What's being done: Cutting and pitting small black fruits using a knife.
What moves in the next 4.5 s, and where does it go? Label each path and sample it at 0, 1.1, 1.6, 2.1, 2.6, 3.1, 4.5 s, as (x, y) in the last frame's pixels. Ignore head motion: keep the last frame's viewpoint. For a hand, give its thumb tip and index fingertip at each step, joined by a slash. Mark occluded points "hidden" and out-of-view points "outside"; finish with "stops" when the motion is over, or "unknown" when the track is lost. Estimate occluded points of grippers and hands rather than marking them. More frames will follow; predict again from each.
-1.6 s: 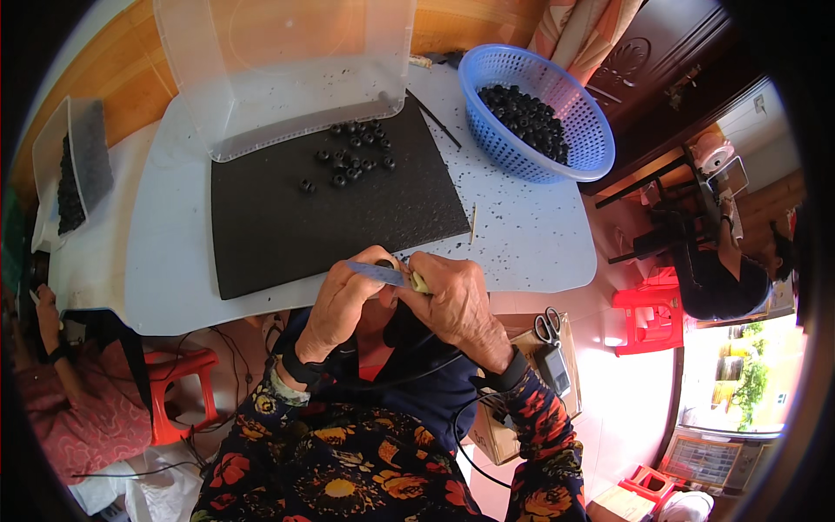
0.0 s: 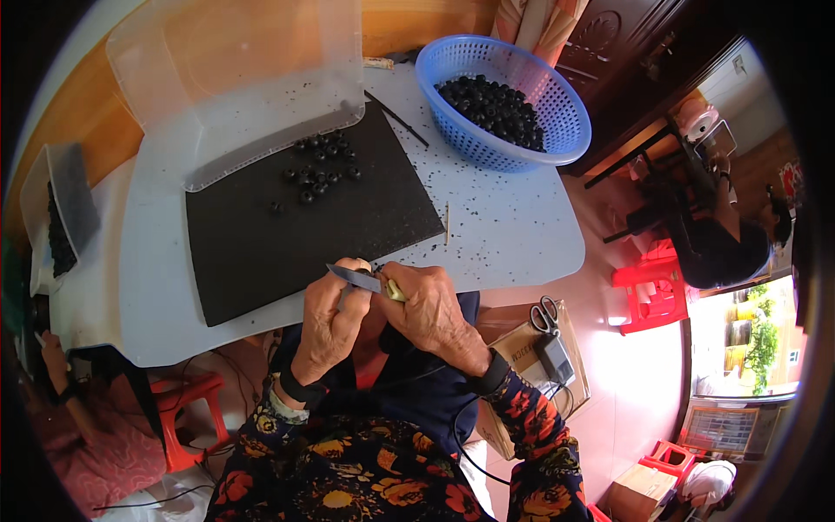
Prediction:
small knife with pale yellow-green handle: (378, 284) (397, 266) (380, 287) (377, 287) (379, 288) (420, 252) (279, 204)
left hand: (363, 284)/(369, 276) (362, 286)/(371, 291) (353, 276)/(367, 272) (355, 280)/(368, 274) (355, 283)/(370, 273) (359, 297)/(376, 286) (303, 267)/(334, 286)
right hand: (377, 291)/(387, 285) (368, 284)/(369, 266) (374, 299)/(396, 290) (372, 300)/(392, 292) (372, 301)/(389, 292) (400, 260)/(409, 274) (294, 212)/(278, 200)

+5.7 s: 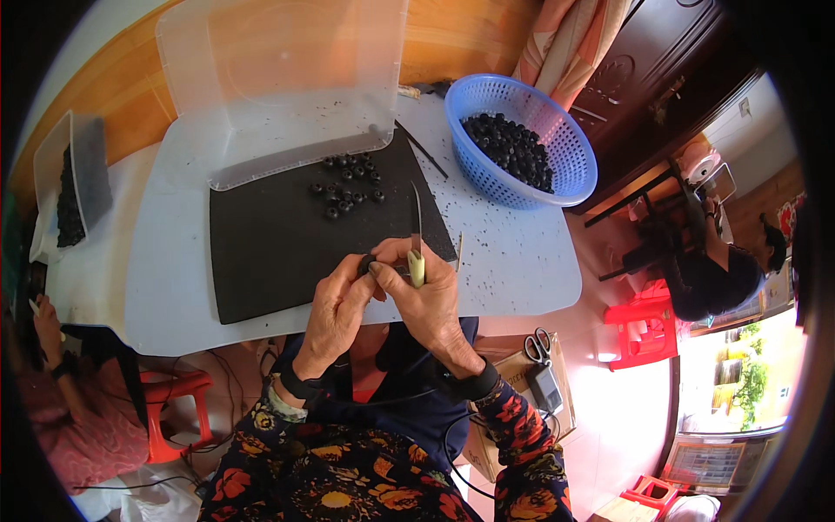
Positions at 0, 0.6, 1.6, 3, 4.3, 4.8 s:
small knife with pale yellow-green handle: (416, 249) (412, 272) (392, 305) (392, 300) (428, 273) (533, 147)
small black fruit: (367, 264) hidden (373, 280) (381, 283) (384, 285) (522, 140)
left hand: (371, 273)/(379, 276) (380, 280)/(389, 285) (372, 285)/(382, 276) (377, 293)/(388, 277) (384, 298)/(390, 277) (354, 266)/(358, 248)
right hand: (374, 266)/(377, 258) (389, 277)/(388, 272) (387, 315)/(405, 306) (380, 311)/(403, 301) (394, 285)/(403, 280) (502, 147)/(522, 145)

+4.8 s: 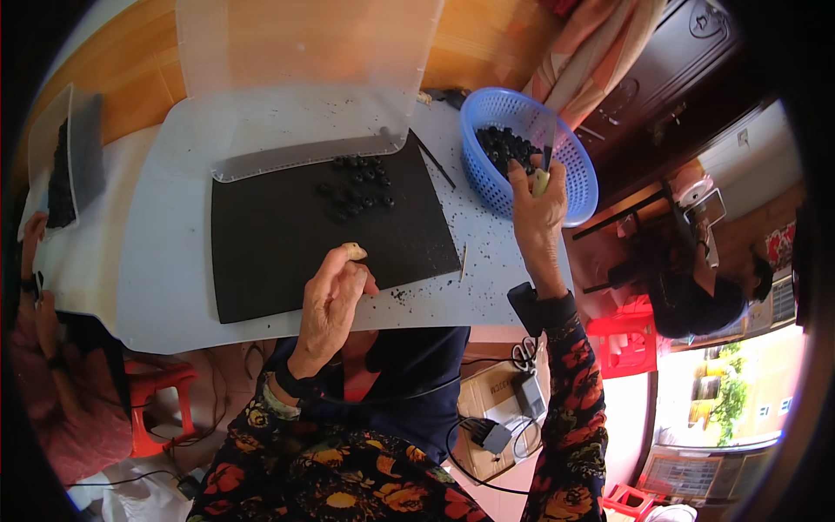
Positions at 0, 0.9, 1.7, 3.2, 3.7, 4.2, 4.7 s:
small knife with pale yellow-green handle: (544, 167) (395, 210) (424, 286) (448, 277) (400, 302) (390, 306) (435, 292)
small black fruit: hidden (376, 243) (377, 276) (391, 301) (374, 286) (378, 291) (390, 310)
left hand: (363, 271)/(366, 253) (364, 274)/(371, 268) (376, 284)/(390, 278) (392, 308)/(404, 292) (375, 296)/(386, 281) (373, 300)/(381, 281) (389, 321)/(399, 299)
right hand: (514, 165)/(533, 164) (381, 247)/(379, 236) (409, 291)/(413, 299) (428, 276)/(430, 291) (395, 310)/(404, 309) (384, 318)/(399, 310) (412, 296)/(414, 308)

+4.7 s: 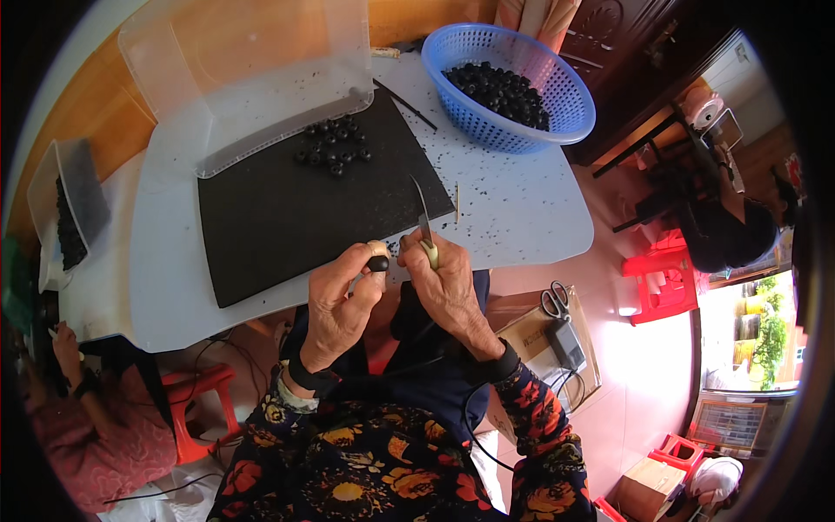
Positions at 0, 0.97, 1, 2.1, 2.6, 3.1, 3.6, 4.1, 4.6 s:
small knife with pale yellow-green handle: (428, 239) (459, 168) (481, 141) (393, 178) (394, 201) (383, 217) (393, 257) stops
small black fruit: hidden hidden hidden (361, 227) (366, 232) (366, 235) (365, 238) (372, 244) (370, 246)
left hand: (377, 275)/(385, 251) (362, 235)/(369, 219) (353, 228)/(363, 216) (368, 235)/(368, 217) (372, 237)/(372, 241) (372, 246)/(384, 232) (363, 249)/(373, 230) (365, 251)/(375, 234) (363, 255)/(376, 241)
right hand: (402, 246)/(409, 259) (430, 172)/(442, 163) (451, 144)/(465, 137) (368, 223)/(371, 219) (380, 235)/(372, 219) (378, 238)/(376, 226) (386, 267)/(405, 261) stops

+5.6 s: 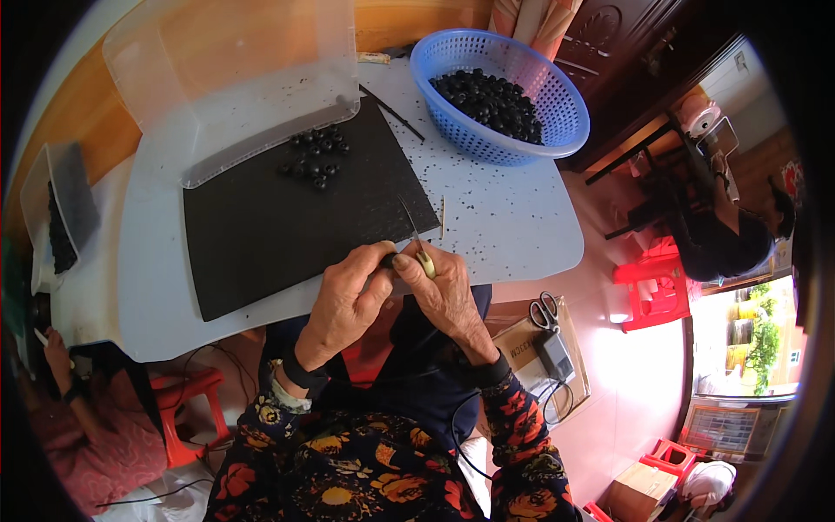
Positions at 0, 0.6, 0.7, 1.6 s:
small knife with pale yellow-green handle: (420, 249) (482, 157) (493, 135) (316, 185)
left hand: (385, 272)/(392, 248) (367, 256)/(367, 231) (358, 252)/(357, 228) (335, 249)/(336, 230)
right hand: (396, 256)/(401, 267) (440, 168)/(457, 161) (452, 143)/(472, 137) (326, 196)/(325, 183)

